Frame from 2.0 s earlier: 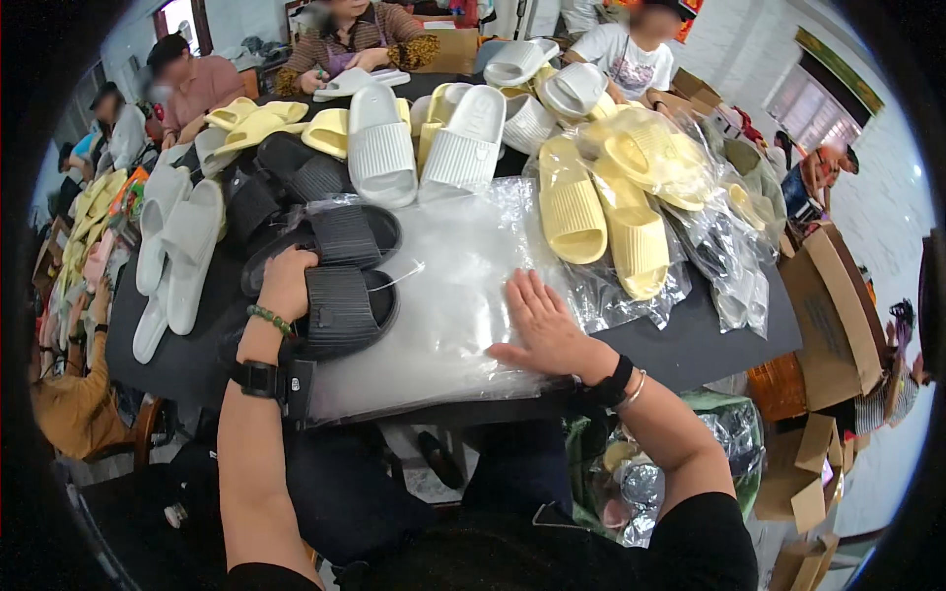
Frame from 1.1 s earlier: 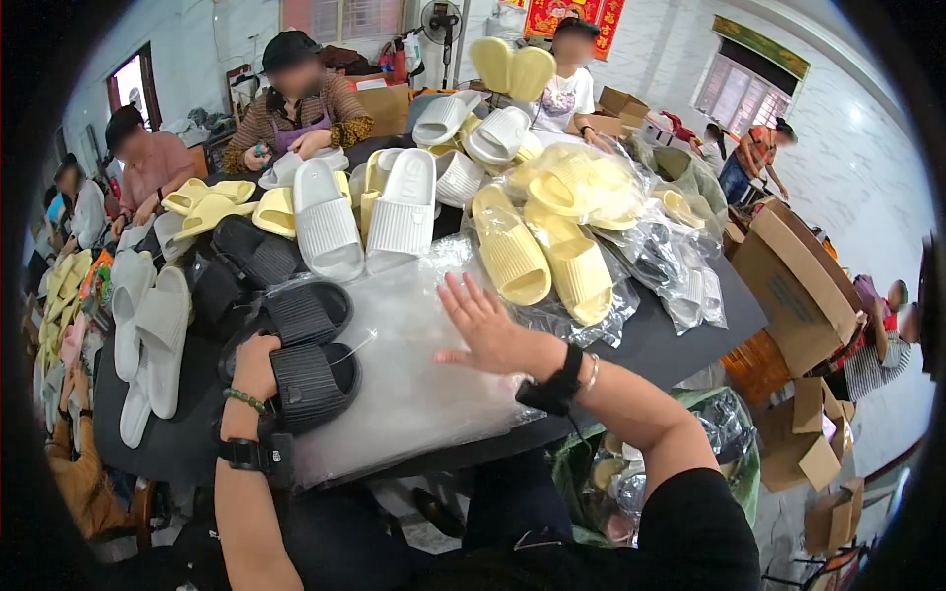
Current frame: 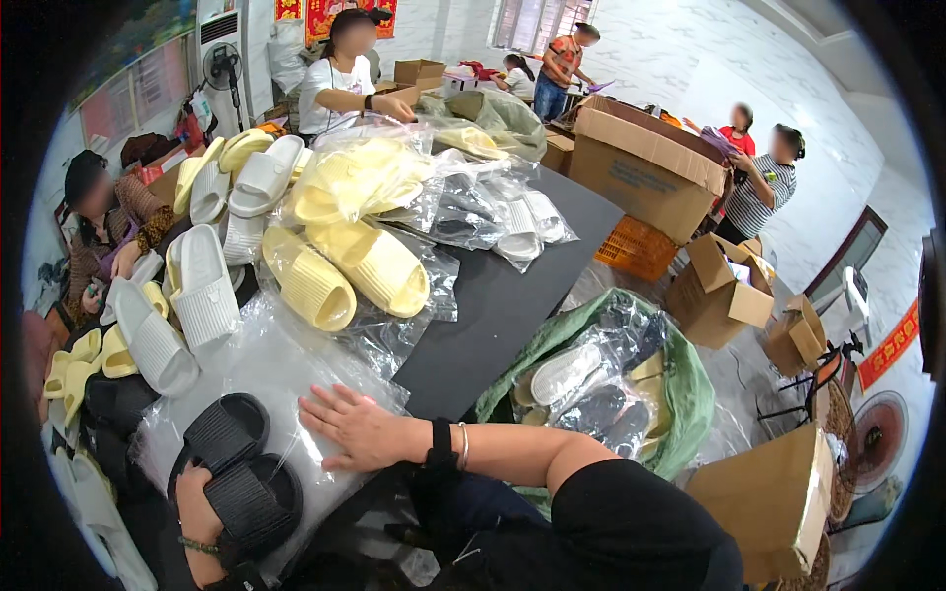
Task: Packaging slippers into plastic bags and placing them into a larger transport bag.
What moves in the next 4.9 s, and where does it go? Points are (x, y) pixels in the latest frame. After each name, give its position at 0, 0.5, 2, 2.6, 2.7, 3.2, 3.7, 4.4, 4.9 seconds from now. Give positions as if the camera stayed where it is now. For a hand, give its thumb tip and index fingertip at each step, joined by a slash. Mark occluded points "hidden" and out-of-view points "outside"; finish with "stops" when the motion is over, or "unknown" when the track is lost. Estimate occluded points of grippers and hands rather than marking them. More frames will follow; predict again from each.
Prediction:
pair of black ribbed slippers: (236, 467) (235, 469) (238, 471) (236, 471) (237, 470) (239, 470) (239, 470) (223, 483) hidden
left hand: (231, 487)/(221, 477) (222, 494)/(210, 472) (215, 496)/(210, 476) (221, 497)/(213, 475) (221, 495)/(214, 474) (221, 500)/(211, 478) (220, 497)/(211, 476) (212, 486)/(218, 464) unknown

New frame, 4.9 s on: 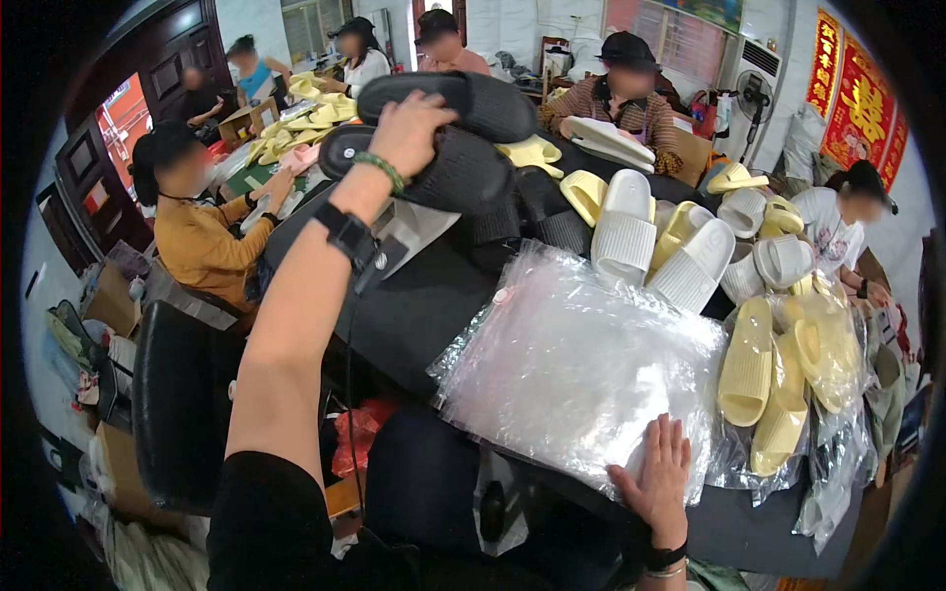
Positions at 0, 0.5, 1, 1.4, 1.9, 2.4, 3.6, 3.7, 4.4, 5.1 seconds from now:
pair of black ribbed slippers: (436, 137) (417, 166) (441, 187) (441, 187) (441, 187) (441, 187) (441, 187) (441, 187) hidden hidden
left hand: (420, 134)/(449, 115) (399, 187)/(405, 172) (569, 259)/(580, 233) (590, 414)/(610, 382) (591, 417)/(618, 385) (579, 411)/(604, 381) (572, 402)/(596, 369) (573, 402)/(596, 369) (566, 396)/(597, 364) (570, 395)/(598, 365)

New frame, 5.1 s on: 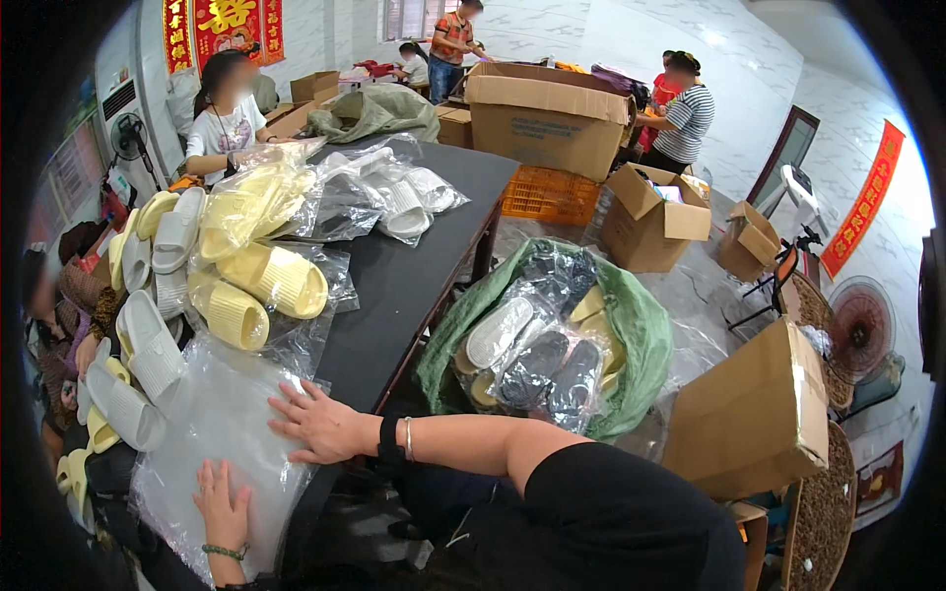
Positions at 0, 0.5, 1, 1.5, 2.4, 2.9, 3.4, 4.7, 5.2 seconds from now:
pair of pink slippers: hidden hidden hidden hidden hidden hidden hidden (581, 114) (162, 156)
bagged pair of black slippers: (553, 375) (553, 375) (553, 375) (553, 375) (550, 369) (548, 354) (525, 350) (536, 129) (204, 209)
clear plastic slipper bag: hidden hidden hidden hidden hidden hidden hidden (612, 110) (164, 153)

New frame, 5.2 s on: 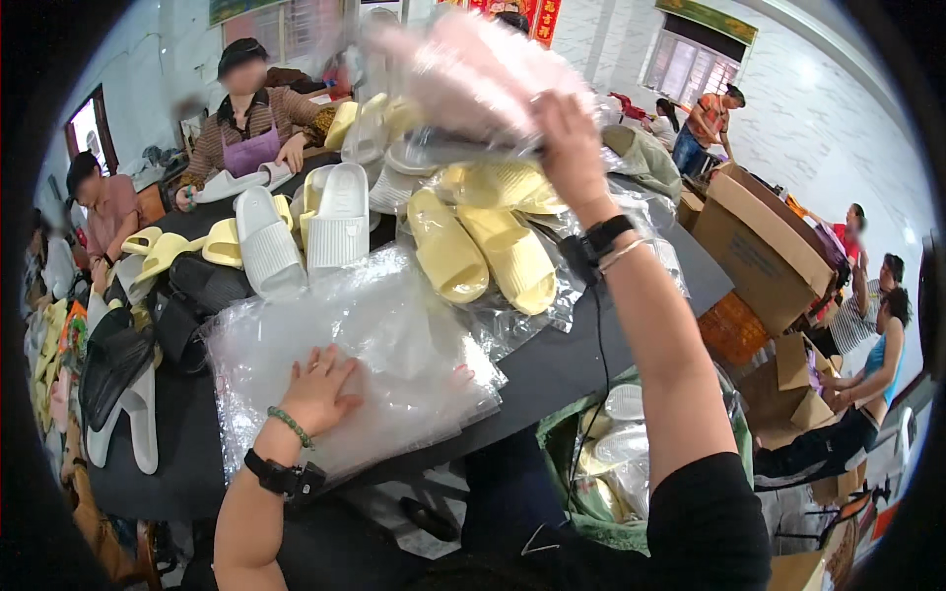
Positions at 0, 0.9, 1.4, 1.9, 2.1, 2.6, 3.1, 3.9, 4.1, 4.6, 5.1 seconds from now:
pair of pink slippers: (480, 74) (411, 217) (378, 283) (372, 291) (361, 265) (268, 354) (290, 385) stops
bagged pair of black slippers: (466, 145) (448, 201) stops
clear plastic slipper bag: (470, 71) (440, 230) (322, 309) (313, 337) (300, 312) (217, 414) (224, 416) (209, 457) (240, 420) (275, 395) (296, 389)
left hand: (355, 404)/(348, 365) (346, 405)/(340, 362) (356, 399)/(360, 360) (375, 389)/(374, 353) (376, 387)/(374, 351) (379, 384)/(370, 347) (369, 377)/(355, 349) (435, 409)/(426, 357) (403, 380)/(395, 357) (423, 418)/(418, 394) (403, 438)/(409, 400)
right hand: (542, 147)/(530, 115) (498, 240)/(465, 208) (471, 245)/(458, 176) (481, 243)/(468, 216) (470, 211)/(455, 185) (413, 288)/(373, 259) (426, 316)/(409, 310) (431, 343)/(421, 336) (433, 360)/(420, 352) (422, 286)/(419, 271) (363, 281)/(378, 274)

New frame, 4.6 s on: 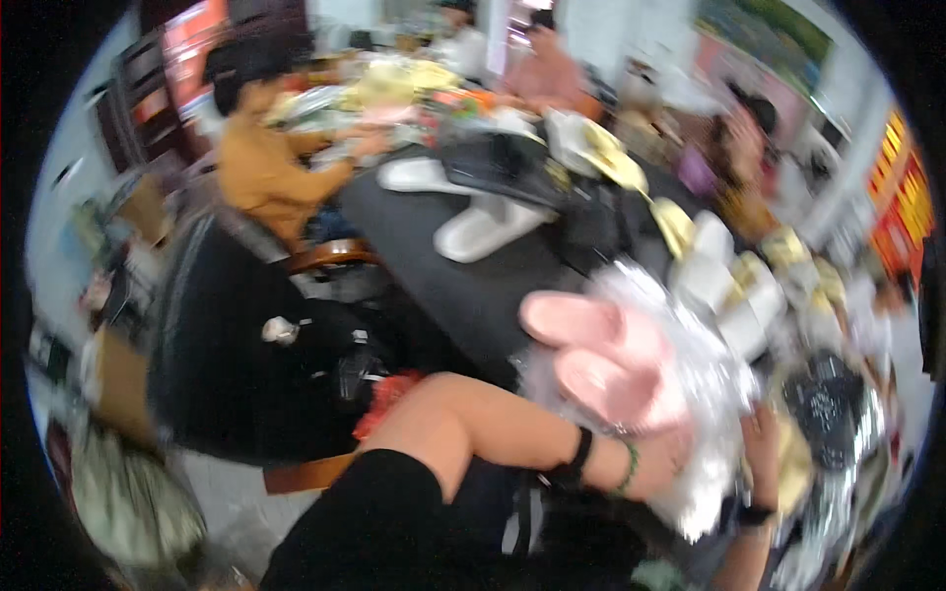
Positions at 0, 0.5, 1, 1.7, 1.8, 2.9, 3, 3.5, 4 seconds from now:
clear plastic slipper bag: (665, 377) (657, 390) (664, 389) (673, 391) (660, 404) stops
left hand: (648, 482)/(662, 466) (635, 479)/(666, 466) (633, 479)/(663, 471) (643, 484)/(671, 475) (657, 471)/(687, 460) (602, 301)/(599, 315) (603, 299)/(598, 317) (570, 358)/(564, 368) (597, 351)/(618, 328)
right hand: (739, 415)/(745, 403) (719, 367)/(722, 372) (738, 369)/(734, 370) (706, 422)/(731, 398) (696, 425)/(719, 404) stops

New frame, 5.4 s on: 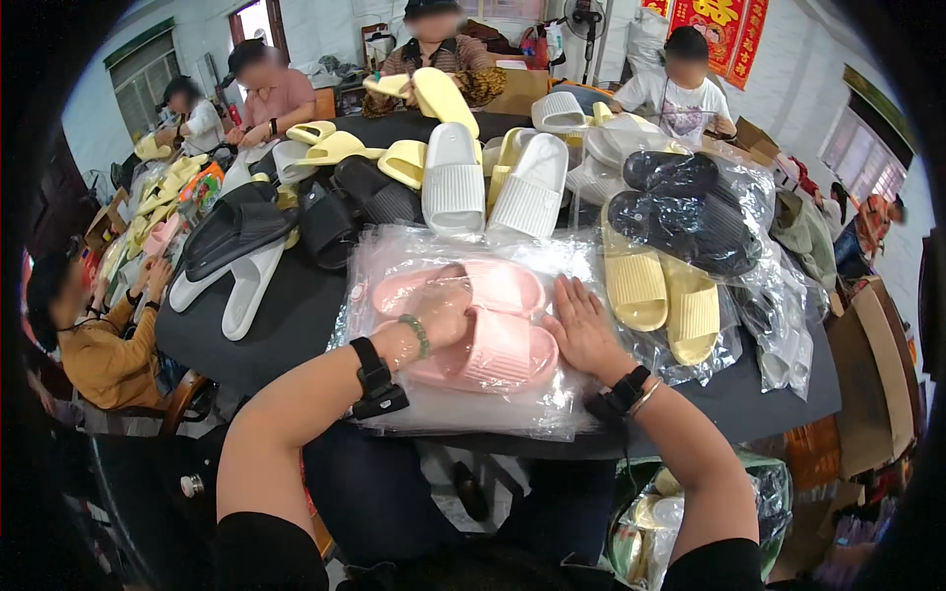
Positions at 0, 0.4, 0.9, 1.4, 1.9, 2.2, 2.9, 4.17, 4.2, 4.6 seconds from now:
pair of pink slippers: (473, 322) (359, 307) (368, 244) (502, 332) (373, 312) (366, 312) (217, 221) (206, 237) stops
bagged pair of black slippers: (680, 210) (680, 210) (680, 210) (680, 210) (680, 210) (680, 210) (680, 210) (676, 207) (680, 208) (658, 204)
left hand: (459, 310)/(462, 308) (337, 292)/(340, 285) (323, 221)/(333, 211) (497, 317)/(491, 309) (358, 305)/(363, 300) (353, 307)/(358, 299) (287, 210)/(282, 176) (502, 376)/(510, 337) stops
right hand: (546, 319)/(562, 281) (545, 320)/(566, 280) (546, 328)/(576, 270) (544, 392)/(576, 334) (544, 392)/(580, 335) (553, 392)/(587, 337) (553, 392)/(589, 339) (722, 211)/(723, 230) (724, 211)/(722, 226) (727, 199)/(726, 197)

